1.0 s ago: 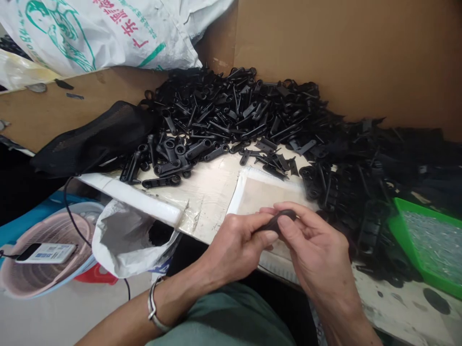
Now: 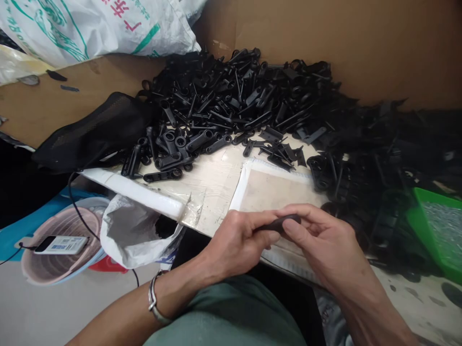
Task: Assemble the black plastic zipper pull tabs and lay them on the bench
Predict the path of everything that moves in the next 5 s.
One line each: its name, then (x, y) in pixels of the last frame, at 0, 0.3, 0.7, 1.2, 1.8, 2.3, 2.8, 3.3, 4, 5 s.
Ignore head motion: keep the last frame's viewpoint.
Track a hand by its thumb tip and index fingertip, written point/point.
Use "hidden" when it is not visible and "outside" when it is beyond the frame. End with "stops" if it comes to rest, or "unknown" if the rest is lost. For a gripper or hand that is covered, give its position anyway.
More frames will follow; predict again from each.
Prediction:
black zipper pull tab: (279, 225) (263, 210) (262, 202) (276, 219) (267, 209) (212, 181) (206, 181) stops
black zipper pull tab: hidden hidden hidden hidden hidden hidden hidden (238, 197) (214, 181) hidden
handful of black plastic covers: hidden hidden hidden hidden hidden hidden (285, 146) (273, 145) (262, 185) (268, 190)
left hand: (281, 234)/(294, 231) (281, 209)/(284, 211) (263, 205)/(265, 186) (269, 229)/(288, 219) (263, 211)/(274, 213) (208, 186)/(215, 174) (250, 188)/(253, 178) (233, 191)/(238, 190) (212, 180)/(216, 177) unknown
right hand: (278, 216)/(277, 212) (276, 190)/(268, 188) (261, 212)/(263, 208) (267, 222)/(268, 213) (267, 209)/(268, 190) (408, 213)/(449, 192) (382, 205)/(404, 179) (264, 153)/(267, 138) (267, 185)/(259, 179) (297, 145)/(296, 143)

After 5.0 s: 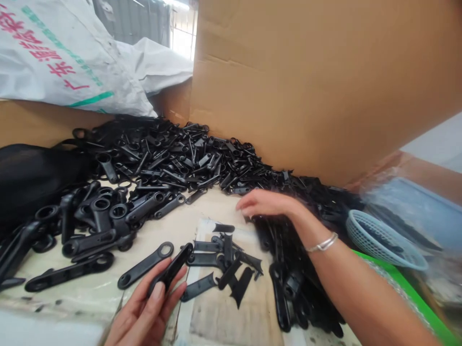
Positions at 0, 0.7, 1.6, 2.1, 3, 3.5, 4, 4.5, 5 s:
black zipper pull tab: hidden hidden hidden hidden (177, 286) (197, 320) (206, 326) (224, 323) (228, 327)
handful of black plastic covers: hidden hidden (291, 176) (290, 162) (224, 232) stops
flat black plastic cover: hidden hidden hidden hidden hidden (253, 235) (259, 244) (236, 306) (250, 306)

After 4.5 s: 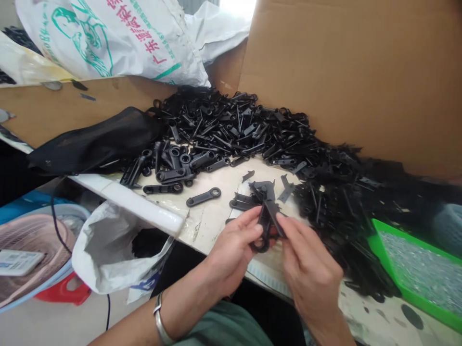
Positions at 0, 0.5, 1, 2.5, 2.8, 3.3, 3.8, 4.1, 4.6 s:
black zipper pull tab: (263, 229) (261, 232) (264, 229) (262, 231) (261, 235) (232, 226) (209, 218) (197, 214) (197, 214)
flat black plastic cover: (274, 218) (281, 227) (288, 238) (264, 229) (263, 234) (234, 224) (211, 216) (199, 212) (199, 212)
flat black plastic cover: hidden hidden hidden hidden hidden hidden (261, 219) (354, 223) (423, 279)
left hand: (265, 225)/(266, 208) (274, 232)/(273, 214) (281, 235)/(269, 214) (273, 244)/(275, 220) (267, 244)/(275, 226) (218, 238)/(232, 226) (226, 221)/(235, 218) (293, 235)/(292, 241) (338, 240)/(344, 232)
right hand: (291, 235)/(279, 216) (284, 234)/(279, 219) (292, 237)/(284, 219) (274, 219)/(272, 208) (267, 225)/(264, 213) (280, 230)/(275, 225) (265, 225)/(260, 218) (351, 229)/(353, 217) (444, 277)/(411, 262)

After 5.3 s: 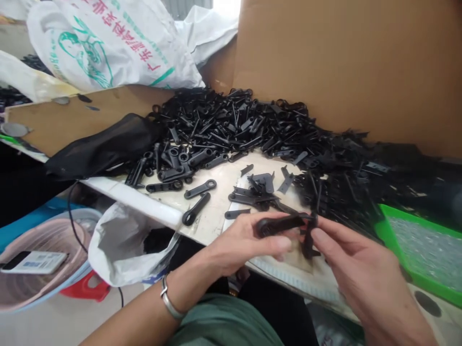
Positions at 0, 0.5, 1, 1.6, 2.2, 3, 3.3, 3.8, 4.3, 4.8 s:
black zipper pull tab: (196, 209) (196, 209) (196, 209) (196, 209) (196, 209) (196, 209) (201, 197) (200, 189) stops
black zipper pull tab: (280, 225) (262, 217) (267, 225) (270, 228) (270, 232) (242, 238) (217, 211) (208, 213) stops
black zipper pull tab: hidden hidden hidden hidden hidden (306, 231) (305, 232) (274, 265) (251, 239) (250, 233)
flat black plastic cover: (199, 207) (199, 207) (199, 207) (199, 207) (199, 207) (199, 207) (202, 197) (201, 188) stops
flat black plastic cover: (310, 235) (296, 229) (273, 213) (273, 224) (273, 230) (244, 237) (219, 210) (211, 212) stops
flat black plastic cover: hidden hidden hidden hidden hidden (278, 225) (278, 225) (278, 225) (289, 228) (293, 230)
left hand: (301, 248)/(302, 222) (269, 217)/(278, 214) (274, 229)/(284, 212) (275, 241)/(288, 235) (270, 243)/(282, 245) (236, 241)/(239, 237) (212, 216)/(216, 209) (269, 268)/(272, 267) (253, 231)/(264, 247) (257, 237)/(263, 233)
right hand: (306, 227)/(304, 215) (291, 217)/(296, 210) (272, 212)/(277, 211) (273, 215)/(271, 200) (272, 227)/(271, 214) (262, 230)/(252, 227) (310, 247)/(314, 237) (292, 250)/(279, 250) (290, 241)/(289, 241) (302, 240)/(298, 246)

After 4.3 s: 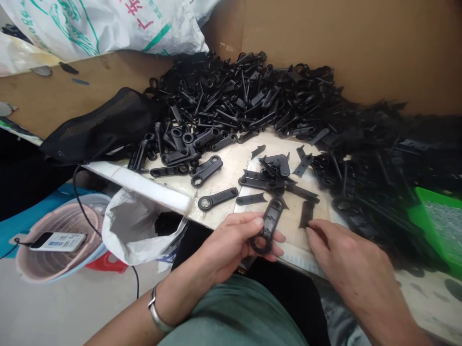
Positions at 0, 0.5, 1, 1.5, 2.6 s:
black zipper pull tab: (268, 226) (267, 220) (277, 218) (280, 217) (292, 228)
flat black plastic cover: (307, 213) (312, 215) (288, 214) (283, 212) (295, 225)
left hand: (269, 217)/(281, 233) (274, 223)/(280, 218) (284, 220)/(298, 210) (293, 231)/(299, 216) (295, 243)/(302, 237)
right hand: (308, 226)/(305, 226) (321, 225)/(316, 231) (292, 225)/(292, 221) (282, 224)/(283, 236) (293, 228)/(292, 213)

